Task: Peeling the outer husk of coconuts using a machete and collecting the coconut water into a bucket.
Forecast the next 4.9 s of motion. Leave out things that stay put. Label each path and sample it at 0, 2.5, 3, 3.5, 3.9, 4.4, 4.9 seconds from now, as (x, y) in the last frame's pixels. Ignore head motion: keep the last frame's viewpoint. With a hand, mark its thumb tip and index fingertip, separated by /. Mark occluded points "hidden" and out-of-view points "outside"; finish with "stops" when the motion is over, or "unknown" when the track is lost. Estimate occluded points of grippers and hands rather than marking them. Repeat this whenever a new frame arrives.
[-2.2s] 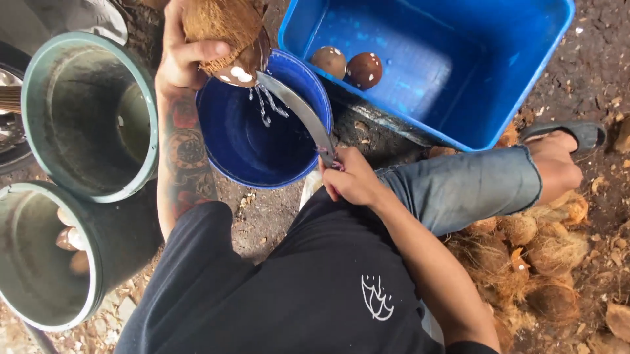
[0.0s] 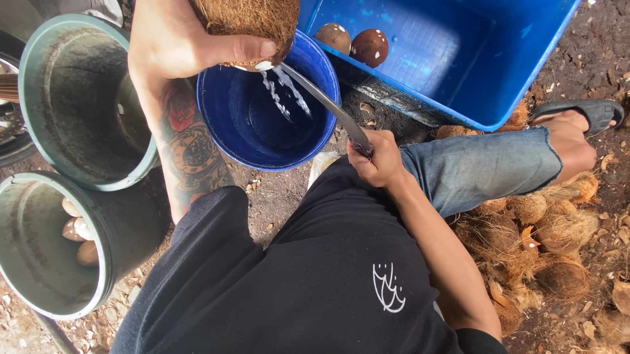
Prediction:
curved machete: (335, 111) (329, 116) (360, 109) (619, 261) (489, 308) (518, 255) (491, 353)
brown coconut with white chipped spots: (246, 28) hidden (270, 39) outside (581, 239) (518, 209) (508, 212)
right hand: (361, 156)/(357, 159) (347, 152)/(352, 161) (366, 155)/(369, 159) (538, 236)/(544, 249) (457, 282)/(465, 287) (488, 262)/(480, 266) (508, 283)/(504, 287)

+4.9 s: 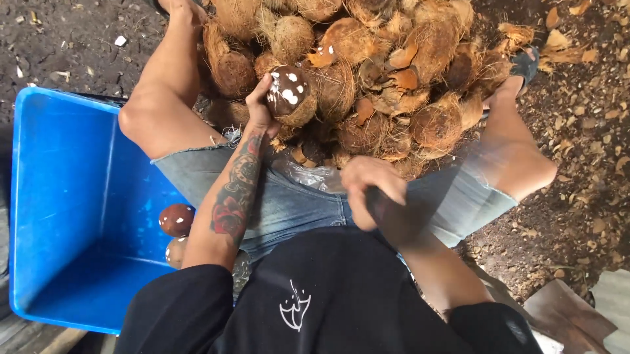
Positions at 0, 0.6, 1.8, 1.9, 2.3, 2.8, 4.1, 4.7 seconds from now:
curved machete: (418, 206) (450, 225) (437, 155) (433, 220) (378, 135) (364, 152) (360, 155) (357, 158)
brown coconut with white chipped spots: (291, 95) (297, 105) (297, 107) (298, 108) (298, 115) (303, 122) (301, 110) (279, 95)
left hand: (266, 73)/(283, 71) (271, 77)/(292, 76) (275, 75)/(294, 81) (275, 75)/(294, 81) (281, 79)/(299, 83) (285, 86)/(305, 86) (275, 85)/(295, 83) (258, 70)/(272, 61)
right hand: (344, 177)/(348, 183) (352, 198)/(358, 205) (363, 196)/(366, 201) (350, 189)/(351, 191) (362, 187)/(361, 192) (357, 186)/(356, 196) (356, 190)/(355, 192) (352, 183)/(351, 184)

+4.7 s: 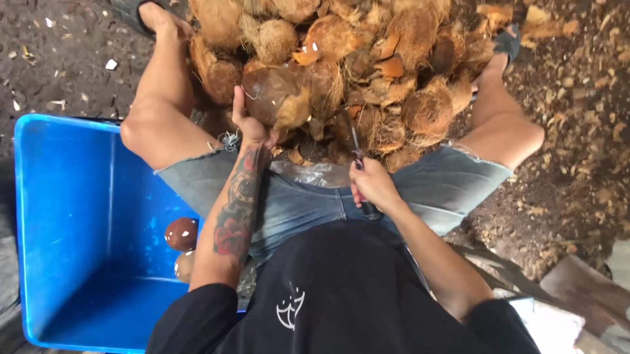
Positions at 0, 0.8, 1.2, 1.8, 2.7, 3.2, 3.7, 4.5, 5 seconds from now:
curved machete: (356, 149) (379, 121) (346, 158) (344, 150) (373, 126) (357, 149) (338, 140) (364, 144) (341, 137)
brown coconut with white chipped spots: (275, 96) (294, 105) (302, 109) (298, 112) (283, 102) (278, 102) (290, 100) (282, 100) (299, 111)
left hand: (253, 73)/(265, 65) (272, 82)/(289, 77) (281, 90)/(292, 81) (278, 89)/(294, 87) (256, 80)/(281, 78) (245, 76)/(278, 71) (263, 75)/(285, 72) (242, 79)/(281, 71) (279, 80)/(290, 78)
right hand: (354, 175)/(354, 176) (368, 186)/(367, 182) (342, 182)/(347, 189) (352, 183)/(351, 184) (371, 181)/(370, 177) (357, 178)/(361, 183) (345, 174)/(347, 178) (359, 177)/(359, 175) (349, 176)/(353, 182)

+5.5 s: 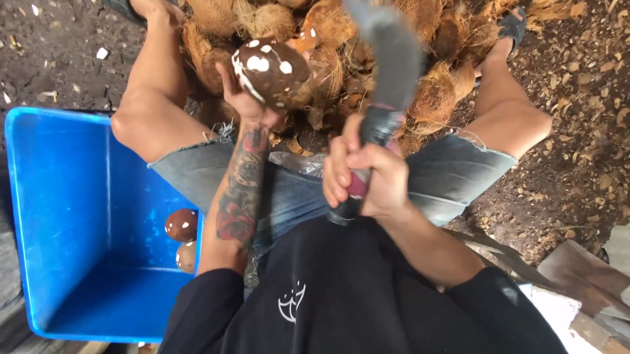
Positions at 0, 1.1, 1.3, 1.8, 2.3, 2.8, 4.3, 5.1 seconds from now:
curved machete: (389, 93) (343, 140) (362, 121) (356, 141) (324, 127) (488, 150) (328, 127) (340, 124)
brown coconut with white chipped spots: (271, 75) (284, 93) (280, 87) (285, 95) (290, 96) (291, 96) (294, 87) (299, 97)
left hand: (226, 64)/(266, 40) (255, 73)/(270, 65) (243, 71)/(277, 61) (253, 72)/(277, 67) (271, 68)/(281, 71) (265, 66)/(283, 71) (275, 74)/(287, 67) (268, 74)/(297, 76)
right hand: (350, 162)/(356, 156) (340, 171)/(341, 177) (362, 170)/(363, 172) (354, 167)/(352, 168) (353, 168)/(355, 169) (375, 185)/(384, 185) (340, 171)/(343, 150) (344, 166)/(346, 165)

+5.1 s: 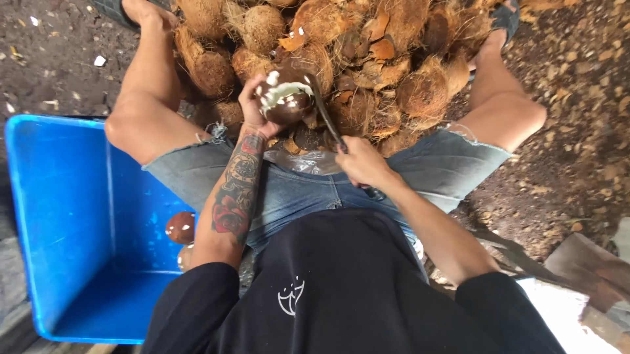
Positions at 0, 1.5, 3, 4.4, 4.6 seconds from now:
curved machete: (328, 120) (325, 112) (303, 87) stops
brown coconut with white chipped spots: (287, 95) (285, 98) (129, 205) (187, 210) (187, 210)
left hand: (255, 73)/(284, 75) (271, 67)/(287, 72) (121, 188)/(121, 186) (141, 158)/(126, 157) (144, 89)/(135, 89)
right hand: (335, 161)/(336, 160) (344, 145)/(344, 134) (127, 166)/(137, 170) (100, 96)/(109, 107) unknown

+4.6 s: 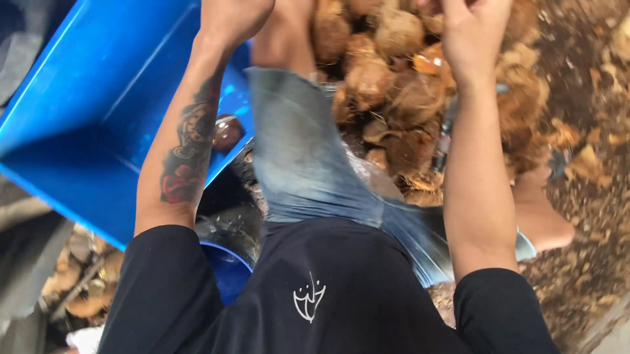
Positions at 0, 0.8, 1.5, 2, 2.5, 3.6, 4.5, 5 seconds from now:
curved machete: (448, 128) (463, 114) outside (458, 135) (415, 139) (496, 161) (511, 109) (511, 109)
hairy coconut with fibrous husk: hidden (415, 95) (397, 86) (386, 77) (384, 86) (378, 70) (421, 109) (423, 121)
left hand: (297, 10)/(287, 3) (434, 110)/(413, 83) (392, 43)/(400, 56) (377, 43)/(394, 47) (373, 46)/(371, 51) (355, 45)/(368, 52) (429, 70)/(423, 97) (422, 75)/(422, 100)

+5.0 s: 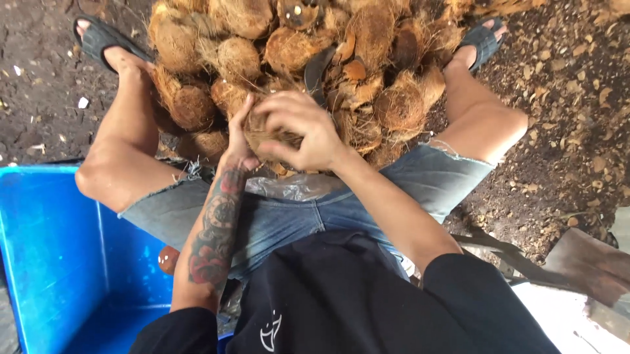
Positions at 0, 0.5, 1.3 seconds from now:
hairy coconut with fibrous husk: (274, 130) (271, 148) (292, 118)
left hand: (246, 95)/(278, 103) (275, 89)/(286, 93) (257, 106)/(292, 30)
right hand: (260, 131)/(278, 136) (250, 117)/(279, 151) outside

